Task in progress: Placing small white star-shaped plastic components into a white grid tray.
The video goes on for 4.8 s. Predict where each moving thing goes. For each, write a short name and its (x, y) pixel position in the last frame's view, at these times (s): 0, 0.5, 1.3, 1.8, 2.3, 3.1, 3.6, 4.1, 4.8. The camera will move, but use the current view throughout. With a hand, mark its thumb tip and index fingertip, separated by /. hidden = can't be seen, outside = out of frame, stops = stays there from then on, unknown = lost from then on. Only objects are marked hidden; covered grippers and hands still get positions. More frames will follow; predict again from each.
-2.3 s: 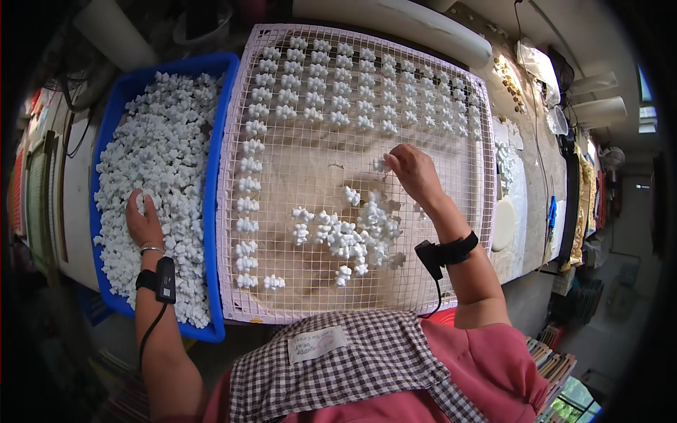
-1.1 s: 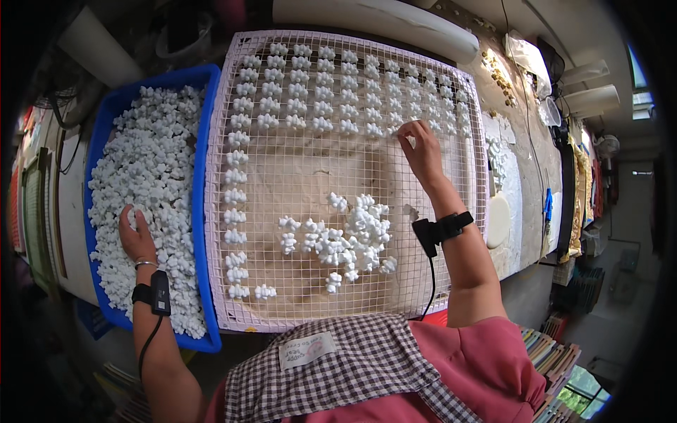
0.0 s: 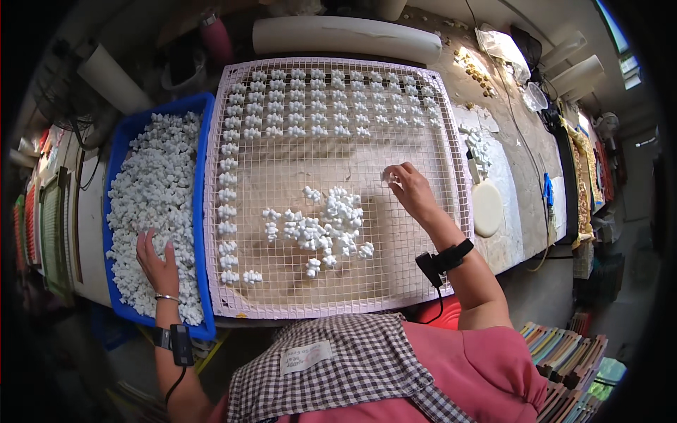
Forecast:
white star-shaped plastic piece: (389, 178) (381, 130) stops
white star-shaped plastic piece: hidden hidden (305, 195) (363, 175) (401, 133) stops
white star-shaped plastic piece: hidden hidden hidden hidden hidden (384, 170) (400, 157) (418, 134) (417, 133)
left hand: (165, 244)/(149, 231) (189, 291)/(171, 281) (190, 290)/(174, 280) (188, 291)/(173, 282) stops
right hand: (391, 184)/(389, 173) (385, 136)/(386, 130) (306, 200)/(301, 188) (369, 180)/(373, 173) (403, 138)/(406, 134) (386, 170)/(391, 168) (400, 163)/(403, 154) (421, 139)/(422, 134) (421, 141)/(424, 135)

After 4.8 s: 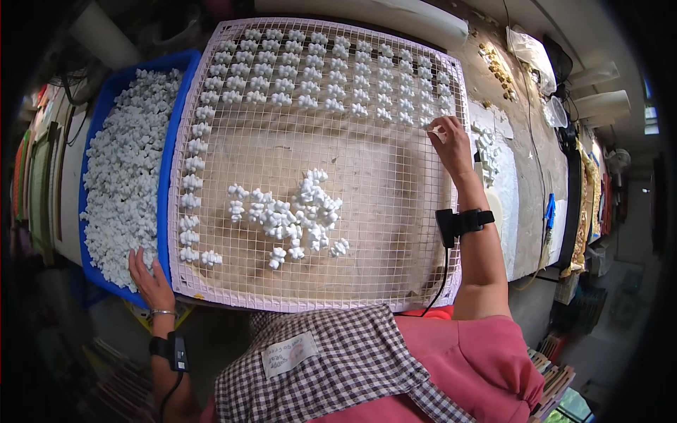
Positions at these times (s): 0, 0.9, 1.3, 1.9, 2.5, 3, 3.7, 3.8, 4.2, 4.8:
white star-shaped plastic piece: hidden (410, 143) (447, 127) (434, 130) hidden hidden hidden hidden hidden hidden
white star-shaped plastic piece: hidden hidden hidden (301, 177) (297, 136) (242, 110) (227, 112) stops
white star-shaped plastic piece: hidden hidden hidden hidden hidden hidden hidden hidden (292, 151) (293, 133)
right hand: (429, 132)/(432, 126) (412, 148)/(414, 139) (449, 135)/(451, 126) (305, 190)/(298, 166) (311, 142)/(313, 127) (255, 112)/(257, 106) (242, 145)/(246, 132) (254, 189)/(259, 174) (284, 155)/(278, 146) (291, 142)/(294, 135)

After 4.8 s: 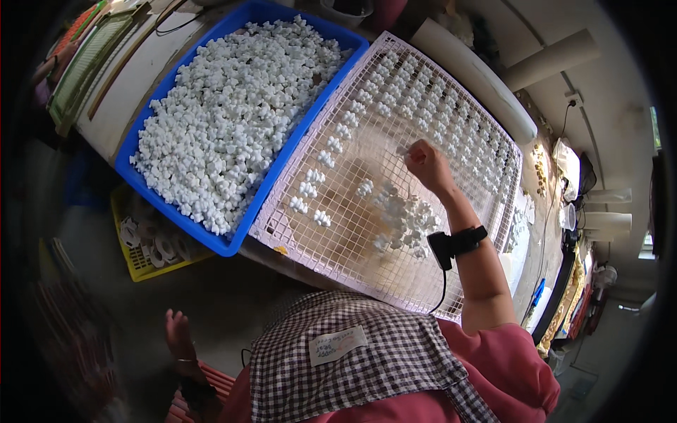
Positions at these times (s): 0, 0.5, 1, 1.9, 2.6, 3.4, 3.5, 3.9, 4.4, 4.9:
white star-shaped plastic piece: (404, 151) (403, 118) hidden hidden hidden (401, 128) stops
left hand: (173, 319)/(169, 308) (255, 389)/(255, 385) (352, 377)/(345, 374) (369, 352)/(360, 348) (239, 321)/(233, 316) (220, 303)/(219, 299) (222, 304)/(221, 300) (193, 284)/(192, 271) (236, 304)/(238, 299) (224, 333)/(223, 329)
right hand: (407, 158)/(410, 153) (401, 123)/(405, 117) (409, 91)/(405, 83) (190, 121)/(183, 124) (430, 144)/(428, 138) (438, 235)/(439, 229) (440, 240)/(440, 234) (460, 276)/(463, 270) (470, 289)/(477, 283) (462, 289)/(467, 284)

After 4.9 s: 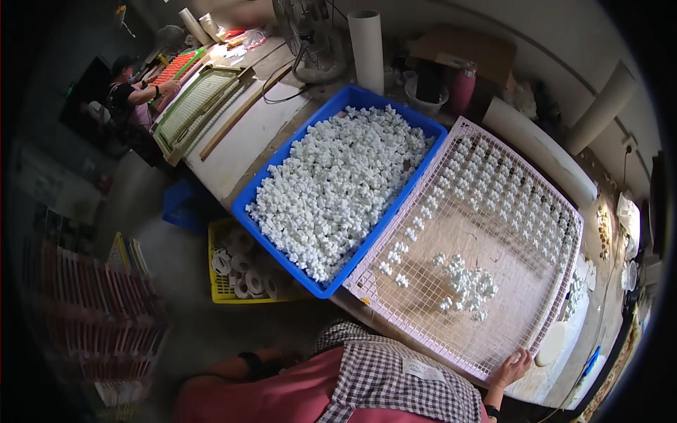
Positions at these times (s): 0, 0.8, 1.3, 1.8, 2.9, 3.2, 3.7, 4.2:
white star-shaped plastic piece: hidden hidden hidden (492, 295) (517, 269) (505, 262) (485, 228) (485, 224)
left hand: (291, 362)/(291, 359) (404, 304)/(407, 306) (379, 310)/(386, 316) (339, 307)/(349, 303) (371, 392)/(399, 394) (338, 254)/(343, 245) (316, 263)/(316, 252) (315, 262)/(315, 252)
right hand: (517, 356)/(522, 352) (523, 349)/(536, 338) (513, 359)/(520, 353) (489, 300)/(495, 289) (520, 274)/(519, 265) (507, 266)/(512, 259) (487, 231)/(491, 227) (445, 271)/(444, 261)

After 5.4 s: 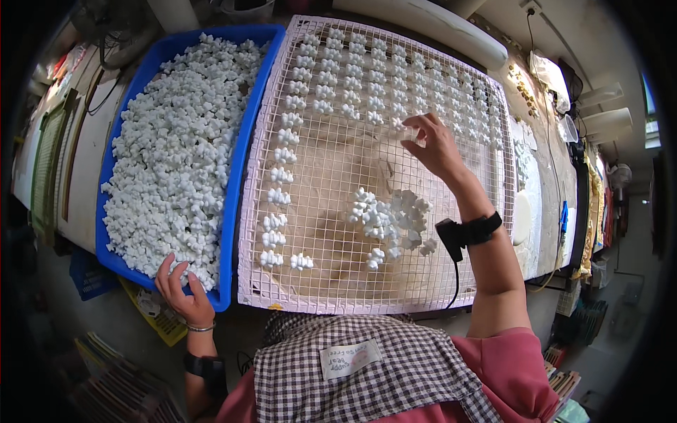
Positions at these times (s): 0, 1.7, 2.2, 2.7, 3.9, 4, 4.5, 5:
white star-shaped plastic piece: hidden hidden hidden (435, 161) (440, 137) stops
white star-shaped plastic piece: hidden hidden hidden hidden (416, 206) (420, 202) (440, 171) (456, 144)
right hand: (405, 143)/(405, 129) (422, 136)/(426, 131) (424, 140)/(427, 135) (431, 169)/(431, 159) (424, 210)/(417, 194) (427, 205)/(421, 191) (445, 175)/(445, 165) (456, 149)/(458, 140)

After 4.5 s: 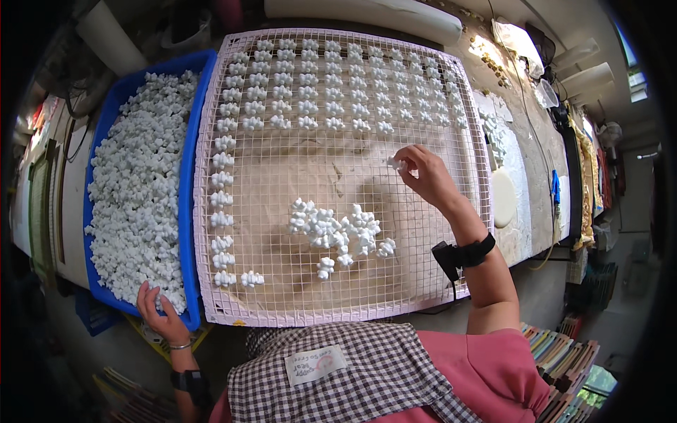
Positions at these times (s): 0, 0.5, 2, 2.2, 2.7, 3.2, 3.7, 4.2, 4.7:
white star-shaped plastic piece: (395, 163) (411, 130) hidden hidden hidden hidden hidden hidden hidden
white star-shaped plastic piece: hidden hidden hidden hidden (312, 174) (305, 168) (304, 167) (293, 135) (286, 137)
right hand: (402, 166)/(399, 155) (412, 136)/(413, 126) (275, 141)/(273, 130) (271, 142)/(271, 131) (306, 173)/(309, 165) (301, 155)/(297, 141) (305, 170)/(302, 156) (297, 142)/(288, 130) (309, 226)/(300, 214)

